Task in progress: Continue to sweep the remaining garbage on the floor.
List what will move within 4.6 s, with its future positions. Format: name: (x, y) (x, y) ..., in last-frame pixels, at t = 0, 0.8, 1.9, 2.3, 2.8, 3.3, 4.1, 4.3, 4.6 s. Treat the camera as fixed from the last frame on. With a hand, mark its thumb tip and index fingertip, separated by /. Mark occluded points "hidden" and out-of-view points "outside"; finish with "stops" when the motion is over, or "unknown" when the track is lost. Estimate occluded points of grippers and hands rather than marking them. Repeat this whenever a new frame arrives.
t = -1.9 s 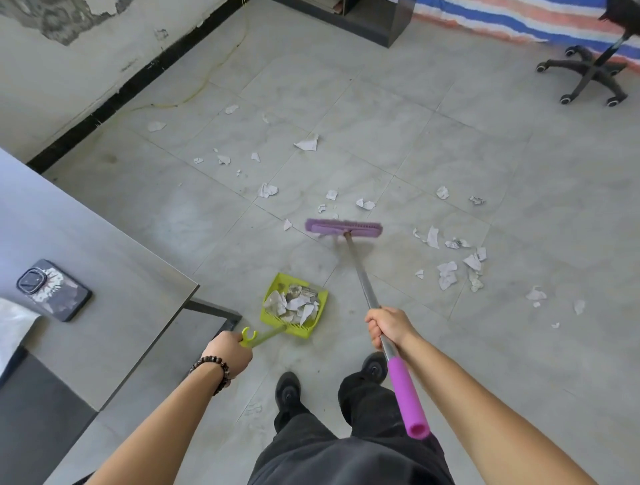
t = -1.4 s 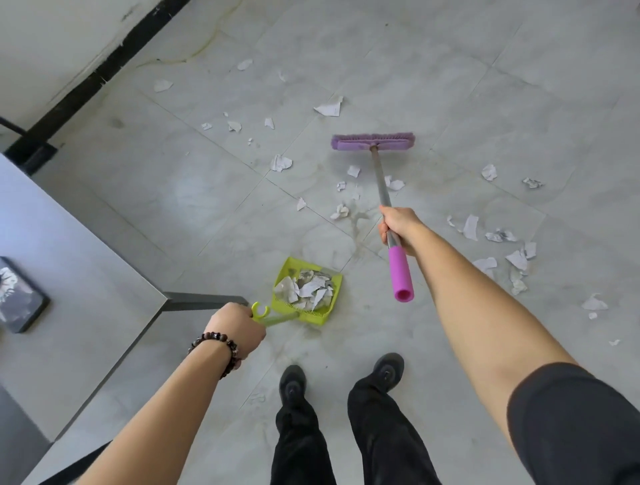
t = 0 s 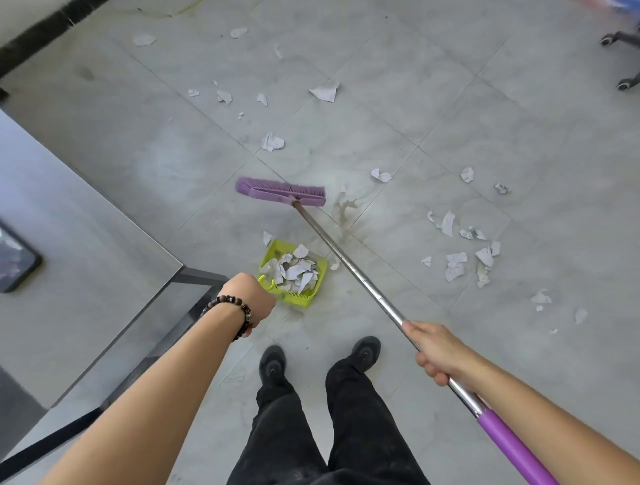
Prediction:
purple broom with metal pole: (360, 278) (382, 337) (336, 365) (355, 421) (410, 431) outside (430, 481) (472, 356) (485, 227)
lime green long-handled dustpan: (290, 276) (274, 321) (248, 357) (248, 366) (272, 435) outside (295, 453) (359, 350) (411, 266)
left hand: (259, 301)/(257, 307) (230, 378)/(231, 378) (186, 374)/(191, 376) (190, 366)/(192, 375) outside outside outside (281, 415)/(293, 410) (347, 335)/(358, 344)
right hand: (407, 322)/(398, 323) (436, 391)/(431, 400) (344, 401)/(343, 412) (384, 442)/(385, 457) (407, 452)/(420, 479) outside outside (472, 404)/(466, 399) (501, 266)/(490, 261)

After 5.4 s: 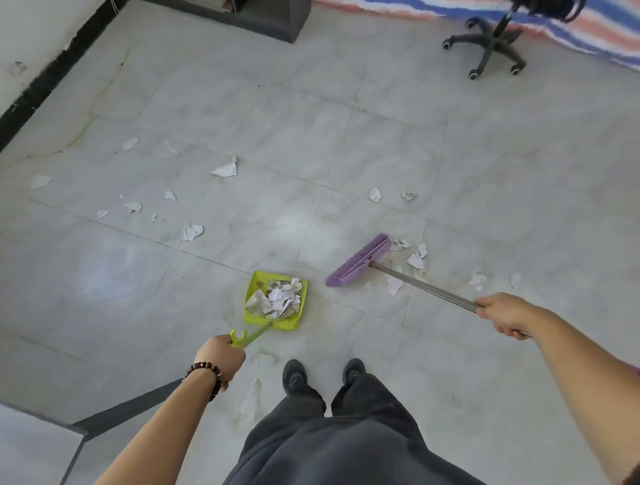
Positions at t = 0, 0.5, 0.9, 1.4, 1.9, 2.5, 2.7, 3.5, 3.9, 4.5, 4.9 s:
purple broom with metal pole: (425, 287) (418, 265) (394, 255) (493, 246) (477, 192) (503, 293) (491, 303) (497, 341) (485, 316) (542, 318) (535, 307)
lime green long-handled dustpan: (273, 304) (299, 262) (291, 255) (337, 249) (411, 211) (417, 219) (400, 221) (377, 282) (395, 318) (425, 315) (425, 306)
left hand: (229, 359)/(238, 359) (251, 318)/(258, 318) (293, 332)/(293, 325) (348, 312)/(347, 309) (398, 293)/(399, 284) (386, 281)/(387, 273) (364, 281)/(365, 277) (327, 337)/(333, 335) (338, 346)/(346, 346) (374, 327)/(378, 333) (364, 322)/(375, 320)
right hand: (484, 309)/(473, 307) (445, 306)/(440, 298) (440, 275)/(428, 267) (564, 256)/(549, 260) (492, 215)/(481, 217) (541, 348)/(546, 369) (527, 361)/(532, 383) (524, 413)/(520, 437) (481, 343)/(482, 348) (539, 352)/(525, 355) (520, 331)/(515, 327)

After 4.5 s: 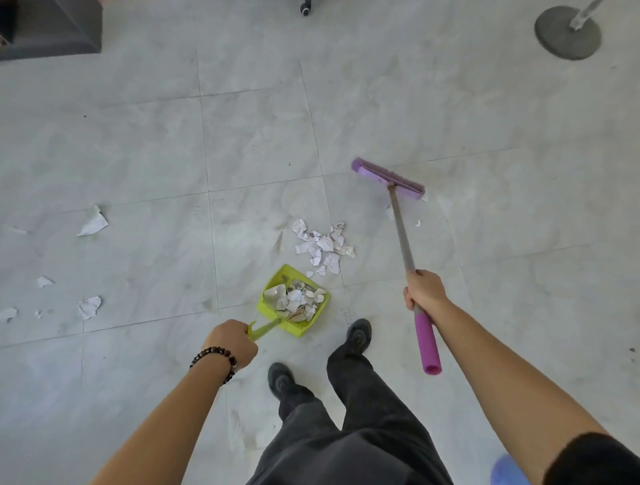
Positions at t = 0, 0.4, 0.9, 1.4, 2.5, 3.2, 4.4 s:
purple broom with metal pole: (404, 245) (402, 234) (395, 287) (372, 292) (399, 307) (378, 366) (421, 398)
lime green long-handled dustpan: (292, 303) (296, 290) (282, 309) (278, 315) (273, 327) (271, 335) (331, 414)
left hand: (239, 346)/(247, 350) (231, 344)/(247, 334) (229, 345)/(237, 347) (253, 348)/(242, 327) (227, 347)/(235, 335) (225, 347)/(236, 343) (287, 474)/(298, 481)
right hand: (413, 279)/(404, 287) (399, 262)/(393, 261) (401, 328)/(408, 325) (369, 318)/(366, 324) (407, 332)/(410, 330) (399, 392)/(391, 380) (462, 434)/(448, 432)

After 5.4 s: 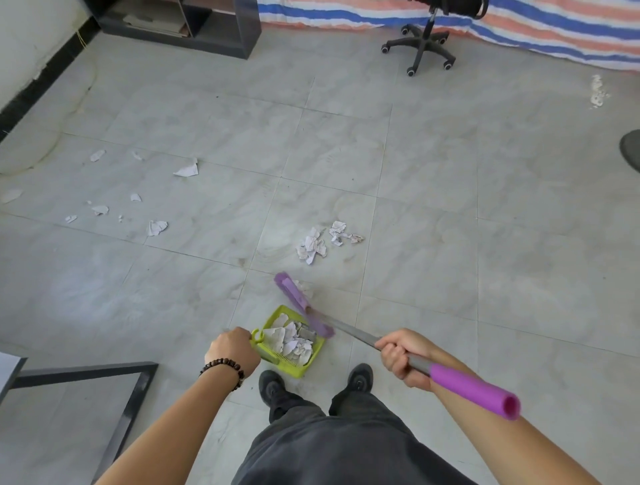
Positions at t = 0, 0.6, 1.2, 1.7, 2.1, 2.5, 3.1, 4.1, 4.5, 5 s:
purple broom with metal pole: (368, 339) (322, 313) (346, 300) (381, 210) (350, 198) (309, 232) (297, 223) (217, 184) (146, 149) (133, 130)
lime green long-handled dustpan: (290, 343) (260, 327) (246, 308) (276, 243) (280, 220) (251, 223) (240, 225) (163, 221) (101, 205) (79, 173)
left hand: (243, 352)/(253, 352) (210, 350)/(220, 347) (198, 324)/(209, 320) (228, 253)/(234, 257) (231, 219)/(238, 220) (207, 217)/(216, 219) (205, 222)/(214, 222) (122, 244)/(131, 246) (76, 230)/(86, 229) (57, 202)/(64, 201)
right hand: (378, 348)/(389, 347) (332, 344)/(326, 349) (359, 314)/(359, 308) (381, 227)/(380, 223) (349, 218)/(343, 218) (316, 244)/(318, 237) (294, 241)/(293, 242) (228, 208)/(224, 199) (163, 159)/(156, 149) (151, 141)/(145, 136)

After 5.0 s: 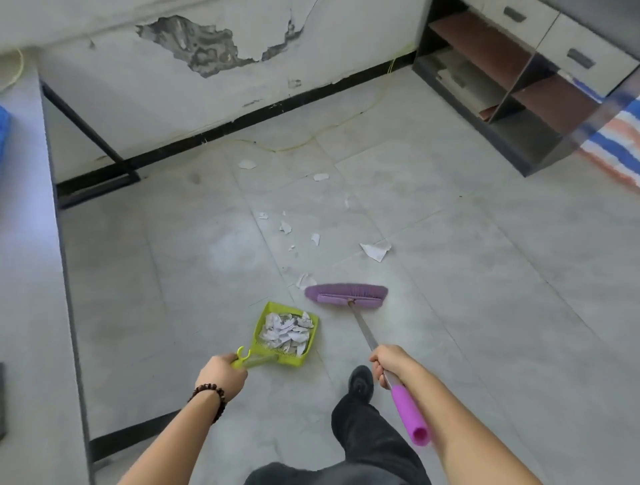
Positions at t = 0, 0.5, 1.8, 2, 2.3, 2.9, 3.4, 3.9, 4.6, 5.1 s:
purple broom with metal pole: (368, 336) (356, 259) (348, 287) (344, 285) (339, 274) (329, 310) (341, 299) (301, 332) (273, 284) (266, 219)
lime green long-handled dustpan: (283, 337) (261, 295) (252, 271) (255, 281) (258, 290) (255, 302) (261, 314) (259, 323) (203, 262) (198, 248)
large triangular white paper scrap: (376, 251) (376, 251) (376, 251) (376, 251) (376, 251) (299, 285) (306, 287) hidden hidden hidden
left hand: (240, 368)/(246, 371) (228, 314)/(236, 312) (214, 296)/(224, 295) (211, 306)/(221, 302) (212, 320)/(222, 319) (207, 313)/(216, 311) (209, 334)/(221, 335) (209, 335)/(222, 331) (162, 303)/(179, 292) (165, 305)/(177, 294)
right hand: (375, 365)/(374, 364) (367, 278)/(372, 272) (385, 329)/(392, 341) (373, 324)/(374, 331) (358, 299)/(347, 300) (352, 332)/(348, 315) (343, 325)/(339, 323) (315, 356)/(317, 345) (288, 309)/(285, 306) (284, 242)/(281, 230)

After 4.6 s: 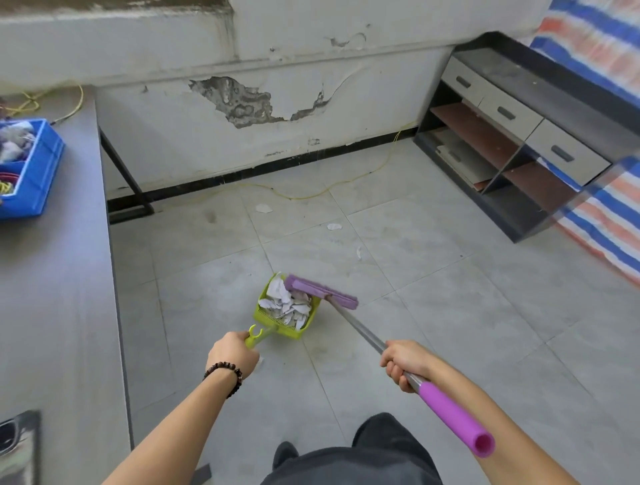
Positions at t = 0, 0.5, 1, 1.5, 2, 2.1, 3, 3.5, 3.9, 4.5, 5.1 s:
purple broom with metal pole: (370, 337) (351, 273) (334, 272) (338, 346) (351, 322) (351, 301) (293, 157) (279, 161) (329, 173) (354, 175) (401, 191)
lime green long-handled dustpan: (285, 309) (275, 294) (293, 328) (294, 407) (270, 363) (269, 335) (253, 169) (241, 150) (258, 151) (305, 164) (343, 173)
left hand: (247, 350)/(258, 338) (245, 352)/(253, 341) (301, 409)/(291, 395) (287, 472)/(292, 458) (265, 405)/(270, 395) (261, 382)/(270, 380) (235, 194)/(236, 192) (214, 159)/(220, 162) (234, 157)/(241, 157) (269, 166)/(273, 167) (312, 166)/(318, 168)
right hand: (383, 364)/(390, 361) (367, 295)/(369, 284) (352, 286)/(350, 283) (370, 357)/(362, 363) (375, 330)/(376, 323) (371, 310)/(373, 301) (303, 169)/(302, 169) (303, 171)/(300, 174) (352, 181)/(350, 188) (370, 193)/(363, 197) (412, 212)/(408, 218)

